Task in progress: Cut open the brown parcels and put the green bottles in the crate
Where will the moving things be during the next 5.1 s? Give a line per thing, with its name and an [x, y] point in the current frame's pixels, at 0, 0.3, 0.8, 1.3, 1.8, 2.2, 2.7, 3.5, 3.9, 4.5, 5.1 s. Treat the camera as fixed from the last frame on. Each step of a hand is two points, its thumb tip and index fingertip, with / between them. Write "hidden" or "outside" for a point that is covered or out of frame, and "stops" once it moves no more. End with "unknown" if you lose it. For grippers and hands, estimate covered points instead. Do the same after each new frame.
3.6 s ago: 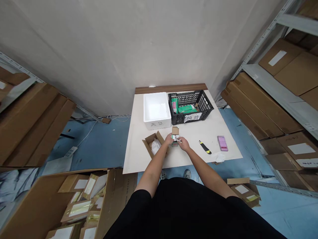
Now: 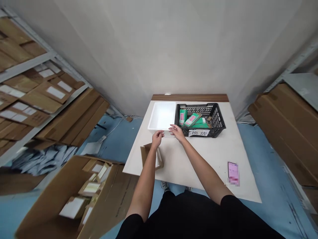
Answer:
open brown box with white padding: [152, 157] [152, 157] [159, 156] [169, 158] [190, 177] [222, 205] outside outside outside stops
left hand: [163, 133]/[164, 131] [150, 153]/[150, 152] [154, 172]/[154, 166] [156, 177]/[158, 176] [178, 204]/[180, 204] outside outside outside outside [178, 176]/[180, 166] [115, 168]/[114, 161]
right hand: [170, 130]/[170, 125] [154, 147]/[153, 143] [159, 170]/[159, 161] [166, 176]/[165, 174] [190, 208]/[187, 204] outside outside outside outside [190, 182]/[192, 170] [124, 163]/[121, 155]

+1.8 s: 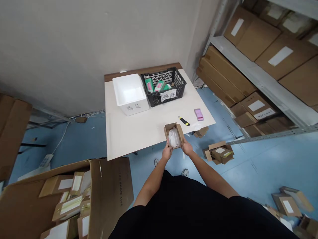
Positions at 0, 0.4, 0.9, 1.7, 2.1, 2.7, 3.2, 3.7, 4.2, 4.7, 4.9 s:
open brown box with white padding: [174, 136] [201, 141] [228, 147] [229, 167] [222, 148] stops
taped brown parcel: hidden hidden hidden hidden hidden hidden hidden hidden [97, 197] [94, 197] [75, 197]
left hand: [173, 150]/[175, 149] [203, 158]/[205, 158] [233, 160]/[236, 159] [238, 168]/[244, 161] [231, 151]/[234, 144] [166, 128]/[164, 121] [98, 156]/[92, 152] [73, 202]/[62, 205] [103, 200]/[99, 206] [97, 201]/[93, 202] [81, 203]/[72, 208]
right hand: [182, 148]/[179, 147] [213, 157]/[209, 156] [241, 166]/[239, 162] [252, 184]/[256, 179] [243, 157]/[246, 150] [176, 127]/[174, 118] [106, 147]/[98, 141] [71, 187]/[58, 190] [100, 190]/[94, 188] [97, 191]/[93, 189] [82, 188]/[76, 186]

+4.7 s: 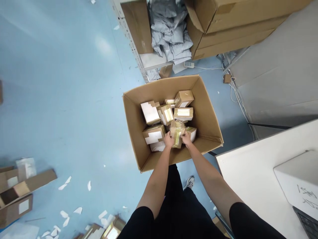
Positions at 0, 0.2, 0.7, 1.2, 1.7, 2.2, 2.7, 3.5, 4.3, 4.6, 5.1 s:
taped brown parcel: [177, 133] [186, 129] [269, 187] [276, 220] [275, 217] [274, 219] [278, 222] [279, 223] [281, 230] [276, 225] [274, 222]
black and yellow utility knife: outside outside outside outside outside outside [299, 233] [280, 227] outside [280, 237] outside
left hand: [173, 136]/[171, 130] [179, 133]/[176, 125] [256, 181]/[256, 167] [266, 220]/[271, 206] [260, 214]/[275, 201] [261, 215]/[277, 204] [263, 222]/[276, 206] [269, 229]/[276, 210] [269, 232]/[275, 222] [265, 230]/[270, 227] [260, 225]/[269, 223]
right hand: [181, 135]/[181, 127] [193, 132]/[193, 123] [274, 190]/[281, 180] [269, 224]/[277, 216] outside/[290, 238] outside [286, 231]/[293, 222] [265, 227]/[270, 218] [274, 233]/[278, 235] [270, 227]/[278, 227] outside/[272, 238]

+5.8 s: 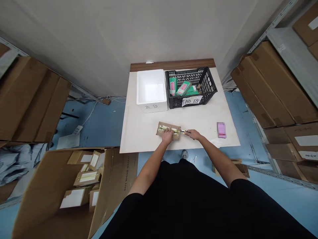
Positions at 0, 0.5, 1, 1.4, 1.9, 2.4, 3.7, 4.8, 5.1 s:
black and yellow utility knife: [186, 133] [187, 138] [184, 137] [185, 137] [186, 139] [182, 133] [179, 120] [182, 133] [183, 135]
left hand: [172, 140]/[173, 132] [174, 139]/[174, 130] [173, 131]/[174, 123] [174, 131]/[173, 123] [174, 130]/[173, 122] [173, 131]/[169, 126] [174, 138]/[171, 131] [171, 138]/[169, 129] [171, 138]/[169, 129]
right hand: [183, 132]/[187, 136] [185, 137]/[189, 141] [183, 135]/[184, 138] [182, 133]/[184, 137] [182, 135]/[185, 138] [177, 133]/[180, 133] [174, 124]/[179, 121] [177, 130]/[179, 132] [179, 135]/[181, 135]

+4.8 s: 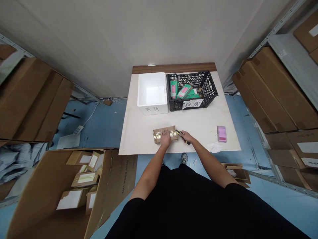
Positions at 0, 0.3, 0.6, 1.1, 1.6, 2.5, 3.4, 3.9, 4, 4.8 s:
taped brown parcel: [165, 135] [165, 135] [165, 135] [165, 135] [165, 135] [165, 135] [166, 135] [170, 139] [170, 139] [159, 135]
black and yellow utility knife: [182, 136] [183, 139] [184, 136] [179, 131] [180, 135] [178, 135] [181, 140] [183, 132] [184, 136] [167, 140]
left hand: [171, 141]/[169, 131] [171, 141]/[169, 131] [170, 141]/[169, 131] [170, 140]/[172, 137] [170, 136]/[168, 127] [170, 131]/[168, 129] [170, 133]/[169, 127] [169, 140]/[165, 132] [169, 140]/[165, 132] [157, 139]/[158, 137]
right hand: [177, 133]/[180, 135] [179, 138]/[181, 139] [180, 133]/[182, 135] [174, 132]/[178, 131] [174, 135]/[179, 134] [175, 136]/[178, 135] [178, 139]/[180, 140] [178, 130]/[182, 131] [181, 131]/[183, 135] [165, 134]/[167, 137]

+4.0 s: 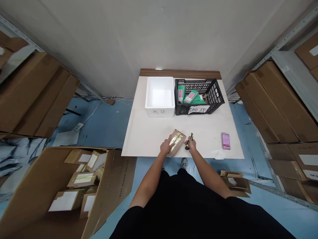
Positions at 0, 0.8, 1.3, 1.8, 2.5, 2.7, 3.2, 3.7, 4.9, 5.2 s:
taped brown parcel: [175, 142] [165, 137] [158, 135] [159, 135] [160, 134] [161, 134] [168, 135] [169, 133] stops
black and yellow utility knife: [190, 140] [173, 143] [165, 140] [160, 129] [167, 138] [172, 145] [182, 135] [185, 137] [183, 140] [182, 138]
left hand: [174, 143]/[170, 135] [162, 141]/[163, 140] [155, 135]/[152, 129] [158, 140]/[154, 129] [158, 140]/[155, 128] [158, 139]/[155, 128] [167, 141]/[160, 134] [172, 140]/[170, 132] [170, 136]/[167, 130] [167, 136]/[162, 127]
right hand: [187, 135]/[188, 139] [171, 137]/[172, 140] [162, 135]/[163, 136] [160, 131]/[160, 127] [166, 143]/[166, 141] [170, 149]/[171, 146] [176, 134]/[181, 134] [183, 133]/[183, 136] [179, 139]/[182, 140] [176, 136]/[180, 137]

